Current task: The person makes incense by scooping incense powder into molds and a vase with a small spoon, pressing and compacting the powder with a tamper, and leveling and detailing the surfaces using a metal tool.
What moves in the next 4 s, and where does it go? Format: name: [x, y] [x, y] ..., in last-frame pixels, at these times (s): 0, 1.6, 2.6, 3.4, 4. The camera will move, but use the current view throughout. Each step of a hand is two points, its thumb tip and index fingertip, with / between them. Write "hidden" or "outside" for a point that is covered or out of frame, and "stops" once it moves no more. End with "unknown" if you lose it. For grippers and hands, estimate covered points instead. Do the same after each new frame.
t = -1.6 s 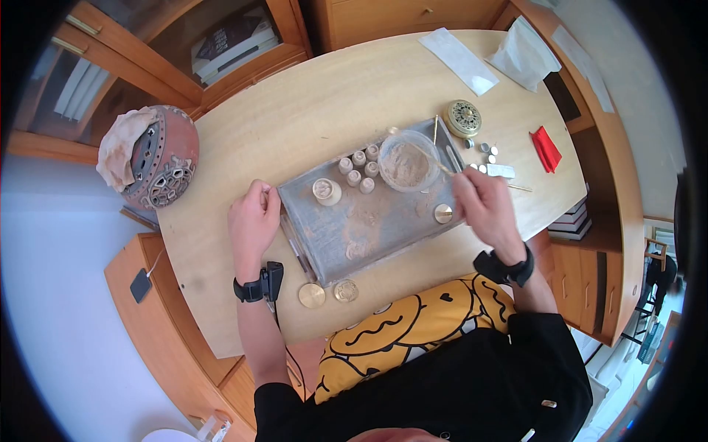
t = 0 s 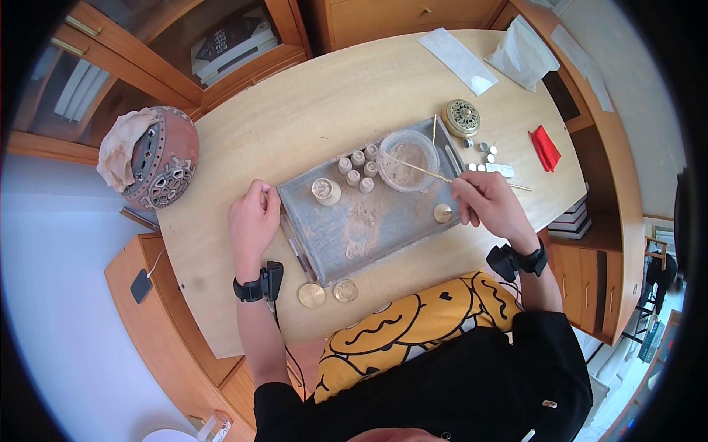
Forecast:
long thin brass spoon: [425, 171] [427, 174] [427, 155] [427, 170] [402, 164]
right hand: [456, 184]/[458, 204] [460, 184]/[460, 206] [465, 180]/[464, 183] [461, 179]/[461, 202] [436, 178]/[437, 188]

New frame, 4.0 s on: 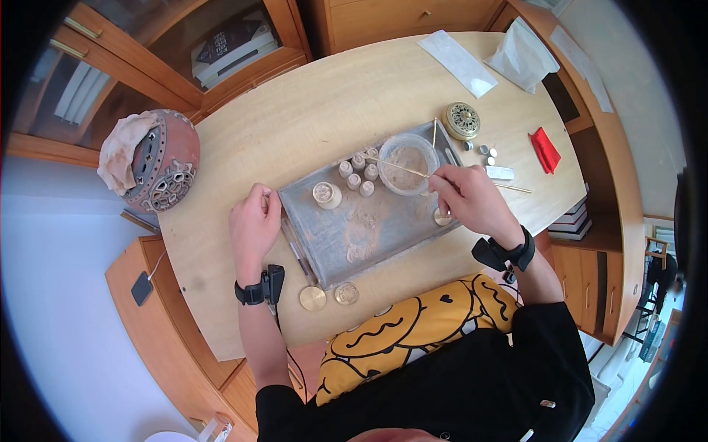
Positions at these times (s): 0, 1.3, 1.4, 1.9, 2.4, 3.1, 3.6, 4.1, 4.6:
long thin brass spoon: [403, 168] [404, 171] [408, 174] [410, 237] [415, 210] [422, 220] [438, 211] [431, 219] [454, 161]
left hand: [274, 194]/[269, 201] [274, 194]/[269, 199] [274, 195]/[269, 200] [273, 193]/[267, 199] [270, 189]/[266, 196] [267, 188]/[264, 196] [268, 190]/[262, 196] [263, 182]/[258, 187] [262, 181]/[258, 185]
right hand: [437, 182]/[437, 192] [433, 189]/[437, 191] [434, 189]/[437, 191] [442, 230]/[447, 240] [444, 221]/[444, 220] [439, 225]/[442, 221] [445, 224]/[448, 223] [437, 225]/[442, 225] [478, 166]/[474, 168]

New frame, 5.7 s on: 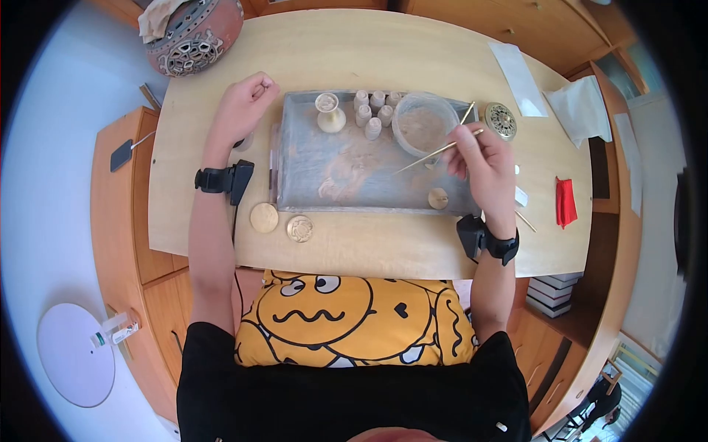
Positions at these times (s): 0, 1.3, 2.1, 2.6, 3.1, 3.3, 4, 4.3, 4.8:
long thin brass spoon: [436, 152] [382, 179] [390, 173] [397, 160] [399, 154] [383, 175] [394, 163] [396, 157] [396, 155]
right hand: [466, 128]/[453, 141] [396, 169]/[395, 175] [406, 154]/[402, 164] [410, 149]/[406, 158] [414, 145]/[411, 153] [401, 158]/[396, 166] [411, 148]/[408, 156] stops

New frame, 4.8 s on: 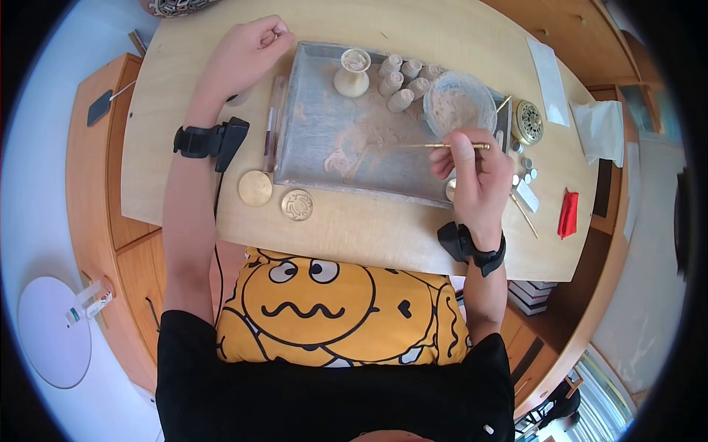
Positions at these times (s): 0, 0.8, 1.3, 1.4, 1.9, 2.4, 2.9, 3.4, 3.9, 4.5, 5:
long thin brass spoon: [435, 145] [417, 165] [507, 215] [513, 216] [503, 204] [523, 218] [502, 194] [493, 210] stops
brass spatula with flat triangular head: [501, 106] [501, 106] [501, 106] [501, 106] [501, 106] [501, 106] [501, 106] [501, 106] [479, 124] [491, 107] [463, 145]
left hand: [291, 36]/[280, 44] [288, 34]/[277, 42] [289, 32]/[278, 40] [288, 32]/[277, 41] [284, 22]/[274, 33] [290, 26]/[278, 37] [291, 28]/[278, 37] [284, 27]/[272, 34] [282, 27]/[273, 38] [286, 33]/[275, 38] [272, 32]/[262, 37]
right hand: [452, 138]/[444, 143] [430, 155]/[425, 161] [522, 226]/[514, 217] [529, 232]/[521, 221] [527, 242]/[520, 227] [529, 240]/[523, 223] [507, 229]/[509, 225] [533, 112]/[533, 116] [497, 99]/[505, 109] [498, 97]/[501, 115] [526, 115]/[519, 125]

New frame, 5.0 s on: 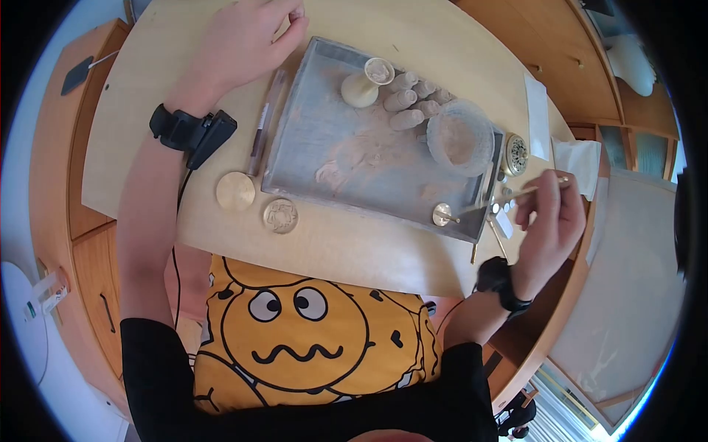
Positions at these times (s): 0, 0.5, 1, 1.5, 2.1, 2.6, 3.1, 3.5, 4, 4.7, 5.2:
brass spatula with flat triangular head: [507, 199] [381, 195] [377, 193] [378, 194] [398, 183] [410, 177] [429, 164] [425, 172] [430, 166] [414, 178] [423, 166]
left hand: [303, 20]/[288, 22] [283, 27]/[273, 29] [285, 31]/[274, 34] stops
right hand: [549, 171]/[538, 178] [391, 195]/[409, 192] [393, 191]/[402, 194] [396, 190]/[403, 192] [416, 172]/[412, 183] [427, 168]/[422, 181] [445, 160]/[438, 168] [443, 164]/[438, 173] [443, 165]/[440, 175] [429, 168]/[423, 179] [433, 161]/[427, 170]

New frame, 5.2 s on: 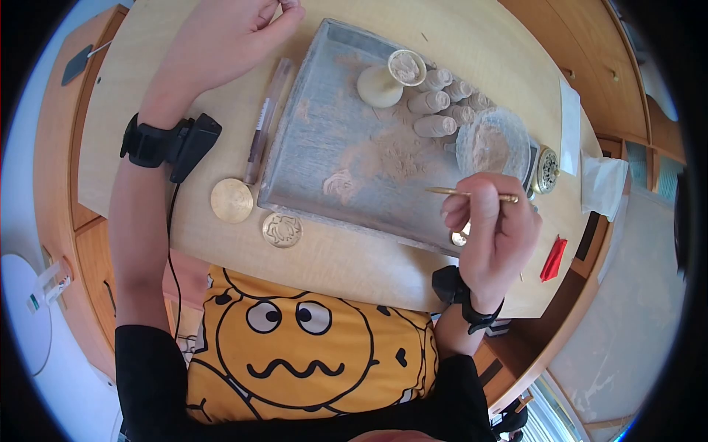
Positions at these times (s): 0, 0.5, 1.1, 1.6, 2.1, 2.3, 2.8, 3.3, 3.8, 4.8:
brass spatula with flat triangular head: [454, 192] [458, 185] [453, 182] [437, 184] [422, 187] [442, 193] [448, 174] [448, 170] [446, 167] [454, 164]
right hand: [465, 185]/[457, 194] [475, 179]/[464, 186] [471, 175]/[462, 181] [446, 178]/[444, 185] [435, 181]/[426, 186] [451, 183]/[444, 188] [464, 168]/[453, 175] [467, 162]/[454, 168] [462, 160]/[448, 165] [462, 159]/[452, 162]

